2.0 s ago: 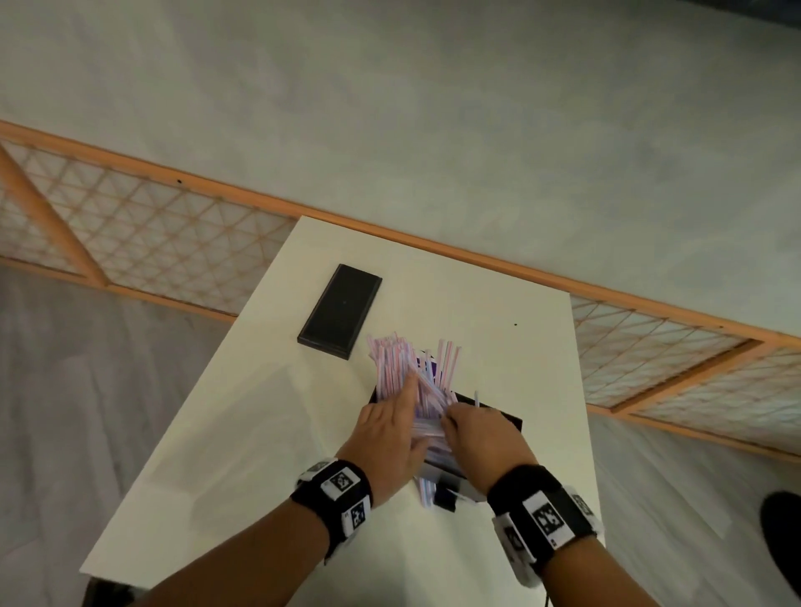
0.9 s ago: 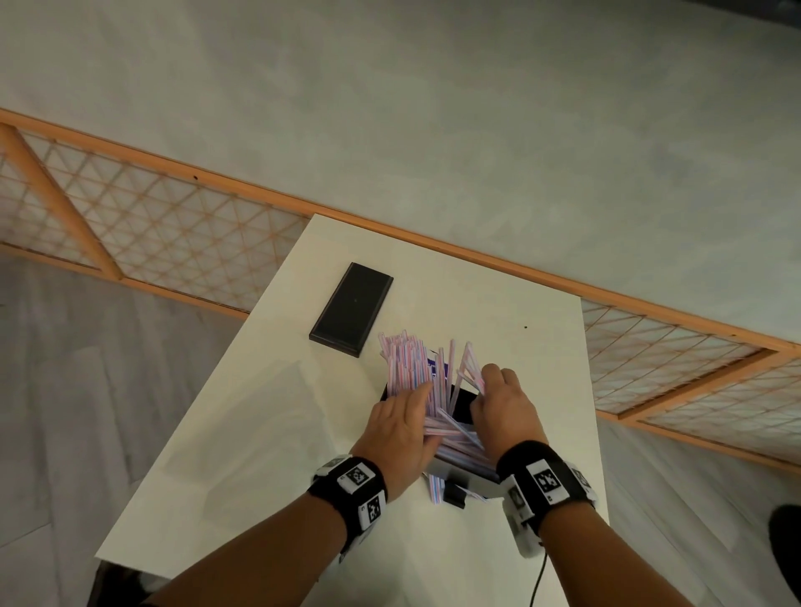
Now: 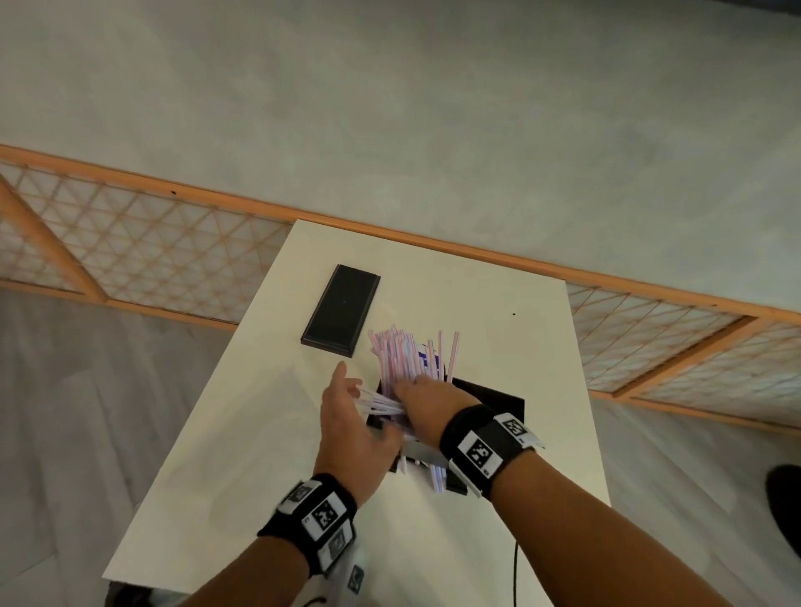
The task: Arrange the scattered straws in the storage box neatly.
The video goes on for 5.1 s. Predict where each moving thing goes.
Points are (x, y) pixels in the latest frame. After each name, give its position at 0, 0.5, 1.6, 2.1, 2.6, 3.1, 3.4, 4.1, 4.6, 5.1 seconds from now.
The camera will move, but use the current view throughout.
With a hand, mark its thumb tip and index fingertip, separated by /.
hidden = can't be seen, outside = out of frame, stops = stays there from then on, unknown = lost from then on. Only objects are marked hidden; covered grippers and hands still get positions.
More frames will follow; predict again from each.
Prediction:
bunch of pink and blue striped straws: (403, 375) (422, 393) (427, 373) (425, 377) (435, 378) (421, 382) (427, 392) (426, 385) (416, 382) (423, 385)
left hand: (392, 427)/(347, 365) (413, 429)/(382, 361) (447, 464)/(454, 390) (440, 457)/(452, 406) (450, 450)/(445, 409) (429, 448)/(439, 411) (439, 446)/(437, 421) (443, 429)/(430, 421) (428, 424)/(400, 391) (440, 428)/(447, 408)
right hand: (400, 412)/(401, 398) (465, 434)/(461, 414) (443, 463)/(449, 401) (444, 473)/(444, 430) (456, 402)/(475, 416) (440, 383)/(456, 397) (454, 372)/(459, 373) (465, 383)/(460, 378) (440, 409)/(446, 392) (456, 433)/(459, 416)

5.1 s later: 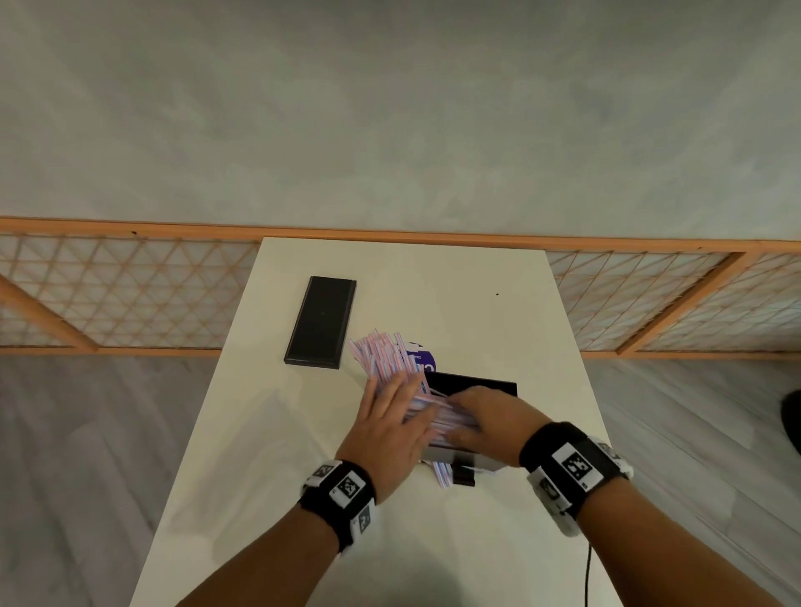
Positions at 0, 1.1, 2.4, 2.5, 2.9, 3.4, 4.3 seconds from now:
bunch of pink and blue striped straws: (407, 388) (397, 380) (407, 374) (407, 377) (397, 392) (404, 396) (432, 397)
left hand: (430, 430)/(435, 407) (430, 429)/(431, 415) (430, 425)/(428, 402) (426, 427)/(423, 400) (388, 445)/(384, 446) (423, 554)/(441, 557) (435, 405)/(452, 406)
right hand: (446, 432)/(448, 413) (410, 382)/(424, 401) (444, 377)/(444, 375) (440, 385)/(438, 383) (422, 414)/(417, 393) (429, 426)/(428, 385) (548, 421)/(551, 401)

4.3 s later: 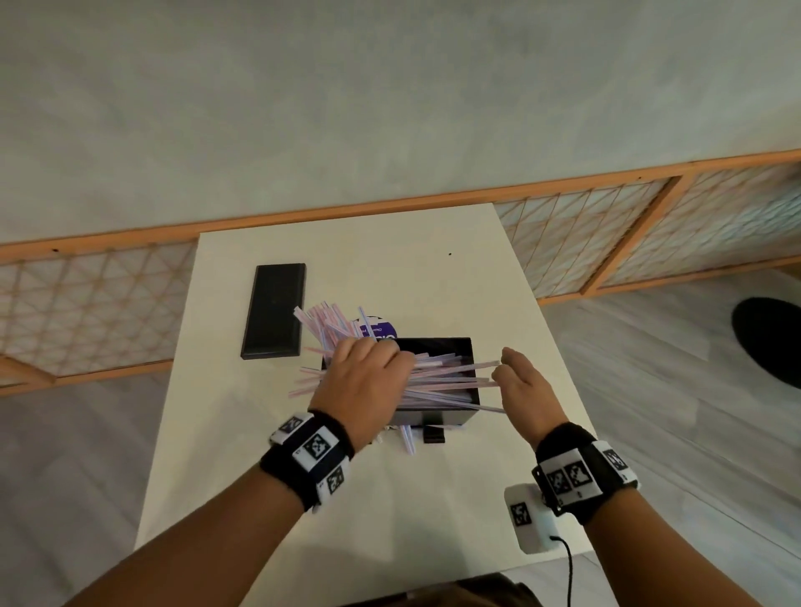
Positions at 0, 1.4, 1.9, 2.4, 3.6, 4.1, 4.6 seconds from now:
bunch of pink and blue striped straws: (382, 367) (363, 371) (361, 372) (357, 361) (365, 367) (362, 374) (374, 373)
left hand: (386, 374)/(403, 372) (324, 352)/(275, 346) (378, 383)/(346, 337) (392, 415)/(373, 378) (389, 418)/(377, 368) (345, 373)/(291, 349) (372, 391)/(328, 346)
right hand: (500, 369)/(503, 349) (395, 397)/(403, 368) (386, 365)/(401, 374) (372, 371)/(379, 379) (390, 364)/(392, 370) (403, 362)/(390, 353) (516, 354)/(501, 346)

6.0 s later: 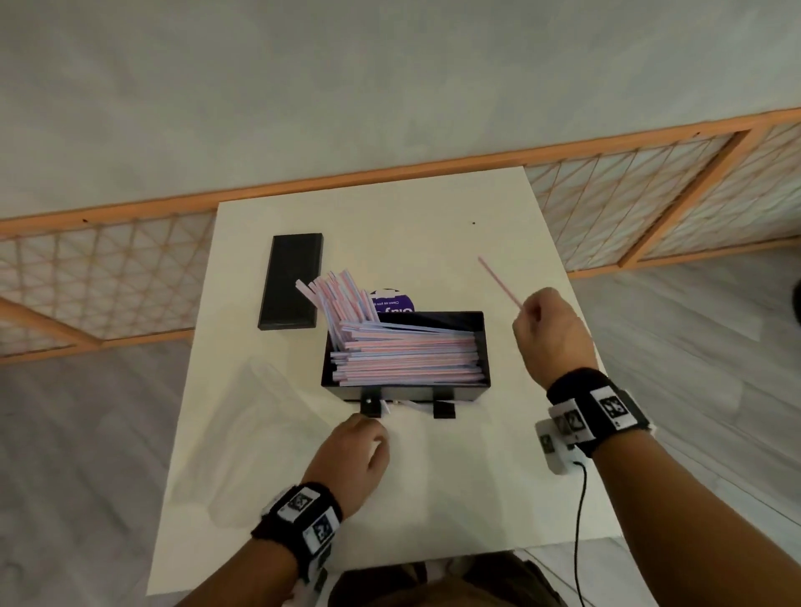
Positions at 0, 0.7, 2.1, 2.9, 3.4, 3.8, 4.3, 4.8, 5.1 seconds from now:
bunch of pink and blue striped straws: (388, 344) (388, 344) (388, 344) (366, 334) (377, 338) stops
pair of blue striped straws: (407, 405) (408, 402) (411, 497) (403, 316) hidden hidden hidden hidden hidden
left hand: (386, 444)/(389, 444) (411, 399)/(408, 425) (412, 524)/(396, 546) (365, 347)/(343, 362) (362, 355)/(361, 348) (362, 355)/(361, 345) (358, 345)/(357, 335) (349, 337)/(340, 344) (341, 316)/(321, 317)
right hand: (525, 317)/(530, 319) (437, 360)/(428, 332) (427, 352)/(434, 354) (404, 358)/(387, 326) (436, 363)/(420, 347) (433, 361)/(420, 345) (434, 343)/(428, 337) (427, 298)/(421, 292) (424, 303)/(421, 310)

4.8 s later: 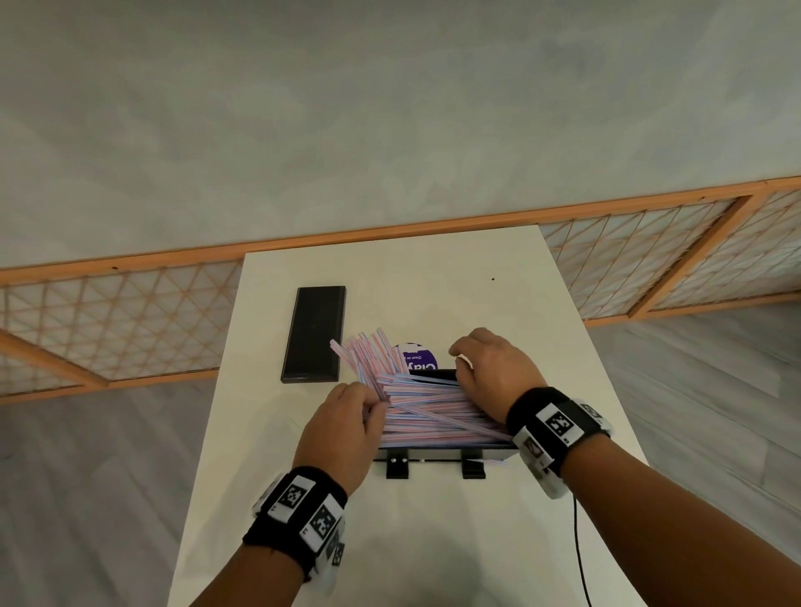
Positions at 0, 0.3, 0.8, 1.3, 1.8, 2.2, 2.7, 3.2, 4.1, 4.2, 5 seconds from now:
bunch of pink and blue striped straws: (413, 403) (413, 403) (399, 396) (369, 358) (338, 319) (379, 378) (378, 407) (383, 413) (406, 409) (405, 404) (425, 440)
single pale striped straw: hidden hidden hidden hidden hidden hidden hidden hidden hidden (401, 360) (427, 390)
left hand: (384, 401)/(375, 408) (376, 379)/(352, 377) (401, 362)/(393, 363) (369, 323)/(380, 336) (347, 287)/(345, 285) (383, 349)/(367, 341) (308, 370)/(336, 369) (285, 375)/(321, 362) (371, 377)/(370, 363) (378, 382)/(375, 366) (355, 439)/(350, 411)
right hand: (460, 361)/(452, 354) (455, 365)/(450, 371) (437, 377)/(425, 370) (423, 425)/(411, 402) (406, 408)/(417, 342) (420, 397)/(415, 380) (421, 421)/(414, 393) (438, 421)/(410, 394) (441, 420)/(421, 405) (428, 403)/(414, 389) (430, 389)/(438, 371)

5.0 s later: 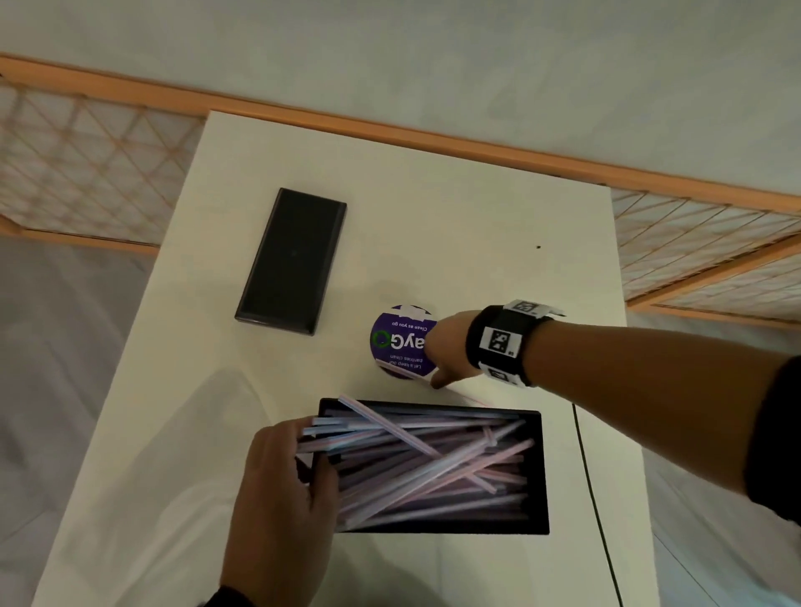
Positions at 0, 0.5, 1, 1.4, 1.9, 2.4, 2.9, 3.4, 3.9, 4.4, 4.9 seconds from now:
bunch of pink and blue striped straws: (419, 466) (419, 466) (419, 466) (419, 466) (427, 478) (387, 469) (408, 453) (402, 458) (409, 452) (401, 442) (400, 447)
black storage box: (432, 467) (423, 475) (433, 501) (436, 487) (438, 511) (431, 504) (431, 490) (427, 482) (432, 486) (431, 463) (436, 474)
single pale striped straw: (428, 382) (420, 366) (447, 373) hidden hidden hidden hidden hidden hidden hidden hidden
left hand: (327, 458)/(329, 423) (329, 459)/(305, 409) (346, 453)/(322, 400) (393, 487)/(402, 457) (384, 502)/(381, 461) (356, 504)/(366, 477) (430, 541)/(383, 431) (423, 546)/(403, 456) (385, 495)/(373, 434) (419, 527)/(382, 423) (409, 541)/(370, 423)
right hand: (433, 383)/(448, 359) (428, 375)/(425, 351) (474, 387)/(476, 380) (525, 426)/(479, 410) (487, 460)/(465, 440) (400, 495)/(407, 443) (431, 571)/(455, 469) (424, 585)/(420, 474) (451, 523)/(440, 425) (435, 506)/(444, 448) (443, 512)/(441, 453)

